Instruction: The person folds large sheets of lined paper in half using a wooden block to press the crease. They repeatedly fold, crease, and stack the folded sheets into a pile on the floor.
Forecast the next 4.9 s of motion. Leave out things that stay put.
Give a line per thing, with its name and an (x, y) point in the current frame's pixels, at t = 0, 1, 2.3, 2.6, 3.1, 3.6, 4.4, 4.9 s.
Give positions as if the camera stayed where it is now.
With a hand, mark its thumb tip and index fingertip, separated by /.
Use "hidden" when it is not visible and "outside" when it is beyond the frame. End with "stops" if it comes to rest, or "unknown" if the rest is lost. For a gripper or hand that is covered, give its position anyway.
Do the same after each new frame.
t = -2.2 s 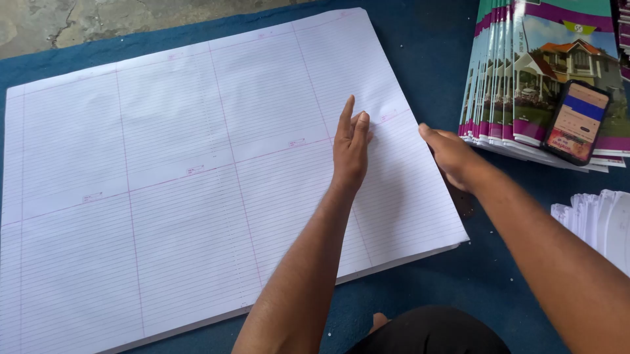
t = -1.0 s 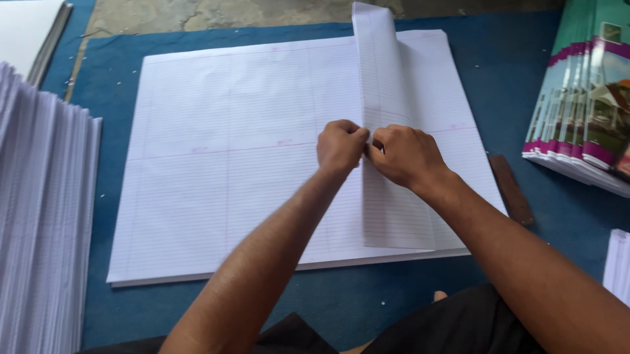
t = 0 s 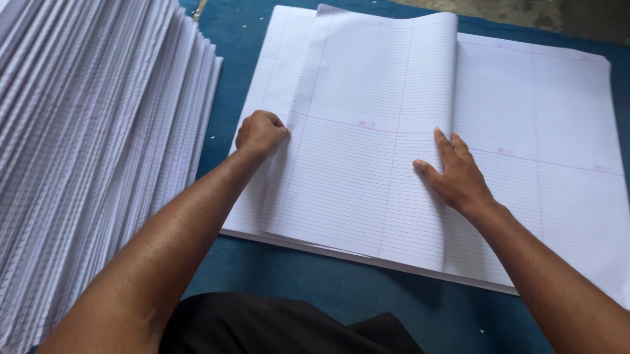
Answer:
large lined paper sheets (folded bunch): (369, 133) (339, 130) stops
dark brown wooden block: outside outside outside outside outside outside (576, 185) (428, 190)
left hand: (288, 133)/(281, 133) (244, 131)/(239, 133) (333, 171)/(332, 153) (352, 196)/(349, 146) (350, 198)/(354, 139) stops
right hand: (415, 164)/(440, 132) (408, 142)/(428, 121) (389, 152)/(411, 124) (388, 154)/(415, 125) (491, 182)/(500, 161) (621, 237)/outside (575, 199)/(574, 195) (427, 183)/(403, 165)

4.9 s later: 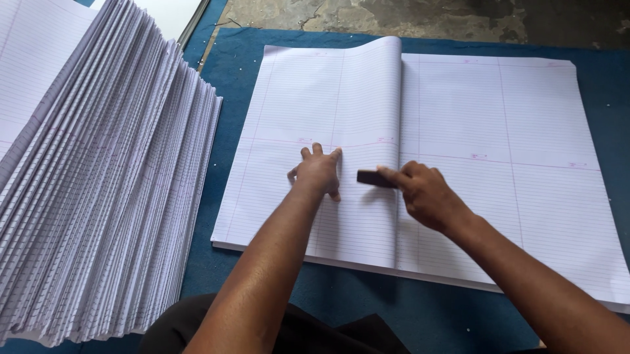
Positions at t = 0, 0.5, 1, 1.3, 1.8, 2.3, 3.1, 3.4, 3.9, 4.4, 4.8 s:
dark brown wooden block: (384, 180) (394, 175) (397, 106) (399, 75) (402, 54) (399, 86) (395, 184) (394, 221) (401, 257) (470, 176) (497, 183)
left hand: (339, 202)/(341, 150) (339, 202)/(343, 151) (337, 200)/(343, 150) (336, 202)/(341, 150) (333, 201)/(340, 149) (335, 202)/(341, 149) (335, 202)/(320, 177) (335, 198)/(321, 180) (336, 195)/(321, 185) stops
right hand: (402, 183)/(380, 169) (413, 187)/(394, 169) (412, 122)/(400, 103) (412, 94)/(408, 74) (410, 74)/(414, 54) (406, 104)/(401, 85) (402, 191)/(384, 173) (401, 224)/(381, 209) (413, 254)/(391, 244) (466, 187)/(467, 162) (499, 194)/(501, 181)

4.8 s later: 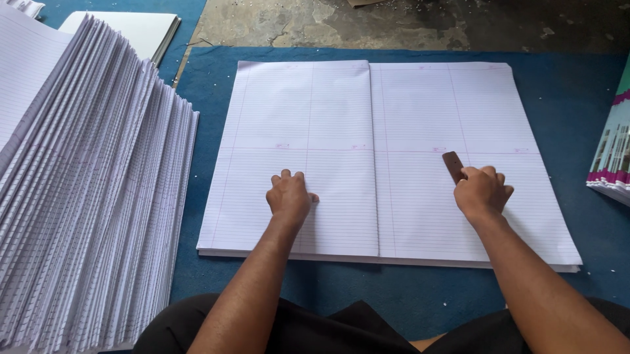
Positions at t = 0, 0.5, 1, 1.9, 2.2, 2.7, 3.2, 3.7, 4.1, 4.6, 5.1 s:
large lined paper sheets (folded bunch): (296, 152) (298, 152) (300, 154) (346, 153) (337, 151) (329, 152) (325, 151) stops
left hand: (318, 199)/(301, 189) (319, 199)/(302, 186) (310, 185)/(297, 179) (275, 176)/(277, 175) (275, 172)/(276, 168) (285, 170)/(279, 171) (288, 173)/(282, 170) (285, 172)/(282, 170) (282, 168)/(281, 163) (300, 161)/(302, 162) (305, 185)/(300, 168)
right hand: (463, 185)/(464, 174) (376, 166)/(388, 161) (371, 153)/(373, 170) (393, 146)/(398, 147) (369, 162)/(373, 143) (331, 174)/(352, 144) (316, 179)/(337, 147) (312, 181)/(334, 149) (314, 181)/(335, 150) (420, 157)/(428, 140) (457, 191)/(475, 186)

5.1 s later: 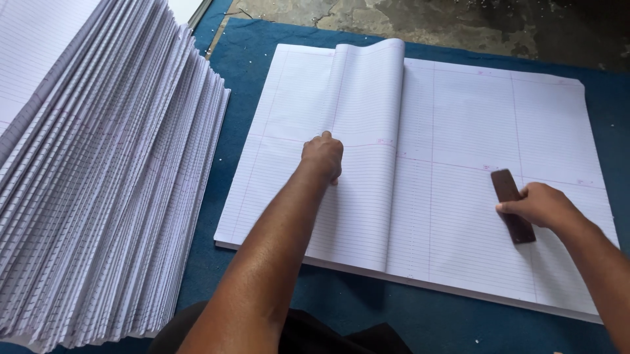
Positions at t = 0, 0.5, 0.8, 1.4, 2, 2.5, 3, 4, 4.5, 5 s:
dark brown wooden block: (513, 206) (419, 161) (381, 176) (384, 141) (395, 67) (405, 45) (400, 76) (396, 240) (401, 279) (525, 208)
left hand: (334, 183)/(331, 164) (334, 182)/(332, 163) (335, 182)/(333, 157) (333, 180)/(346, 141) (330, 182)/(346, 139) (322, 164)/(346, 138) (330, 178)/(346, 139) (324, 167)/(325, 166) (323, 174)/(325, 176) (389, 200)/(365, 172)
right hand: (498, 210)/(519, 206) (425, 168)/(419, 156) (394, 187)/(376, 167) (400, 160)/(385, 142) (408, 94)/(400, 75) (413, 72)/(420, 52) (409, 104)/(403, 87) (393, 242)/(375, 224) (398, 269)/(374, 258) (489, 193)/(480, 170)

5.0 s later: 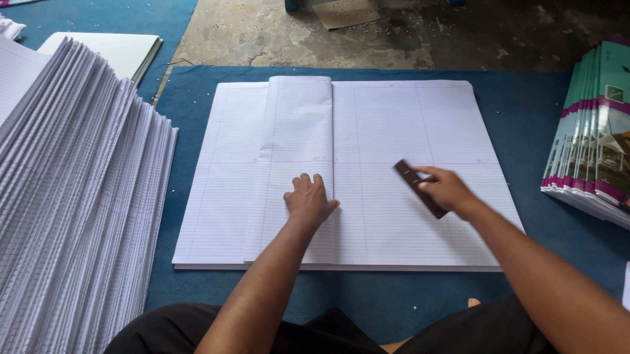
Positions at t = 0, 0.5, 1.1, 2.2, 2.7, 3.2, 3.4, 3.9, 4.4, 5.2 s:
large lined paper sheets (folded bunch): (297, 165) (295, 167) (299, 162) (345, 166) (334, 172) (302, 149) (257, 135) (87, 133) outside (33, 183)
dark brown wooden block: (421, 189) (528, 212) (541, 233) (541, 233) (541, 233) (541, 233) (541, 233) hidden hidden hidden
left hand: (339, 205)/(315, 183) (330, 199)/(314, 169) (318, 172)/(314, 162) (320, 165)/(317, 150) (313, 187)/(295, 179) (276, 157)/(262, 138) (230, 135)/(219, 116) (61, 130)/(45, 107) outside outside
right hand: (422, 187)/(413, 169) (528, 210)/(528, 195) (527, 200)/(539, 188) (377, 188)/(374, 201) (359, 208)/(367, 200) (318, 187)/(328, 171) (279, 176)/(291, 159) (100, 182)/(126, 152) outside (5, 253)/outside

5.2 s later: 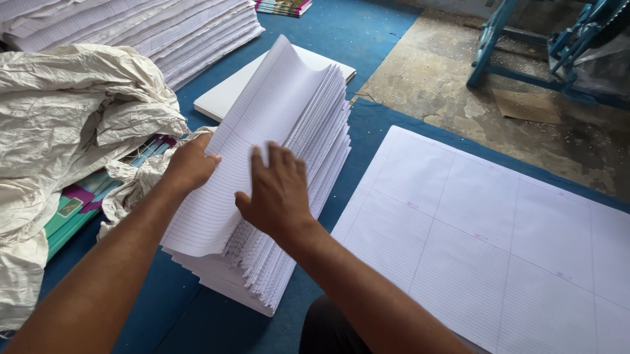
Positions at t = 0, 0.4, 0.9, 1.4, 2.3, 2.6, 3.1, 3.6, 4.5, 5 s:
large lined paper sheets (folded bunch): (251, 148) (254, 158) (264, 151) (268, 149) (268, 152) (273, 151) (270, 149) (265, 144) (254, 146) (254, 146)
left hand: (219, 157)/(215, 137) (218, 159)/(215, 139) (236, 192)/(236, 164) (226, 203)/(199, 166) (226, 209)/(201, 172) (228, 198)/(196, 162) (210, 171)/(194, 193) (208, 162)/(186, 166) (430, 175)/(419, 148) (502, 253)/(499, 232)
right hand: (242, 198)/(256, 144) (218, 233)/(238, 196) (227, 239)/(241, 196) (235, 235)/(248, 195) (234, 238)/(249, 198) (241, 238)/(255, 197) (238, 235)/(251, 195) (239, 217)/(247, 185) (419, 232)/(419, 223) (554, 295)/(552, 288)

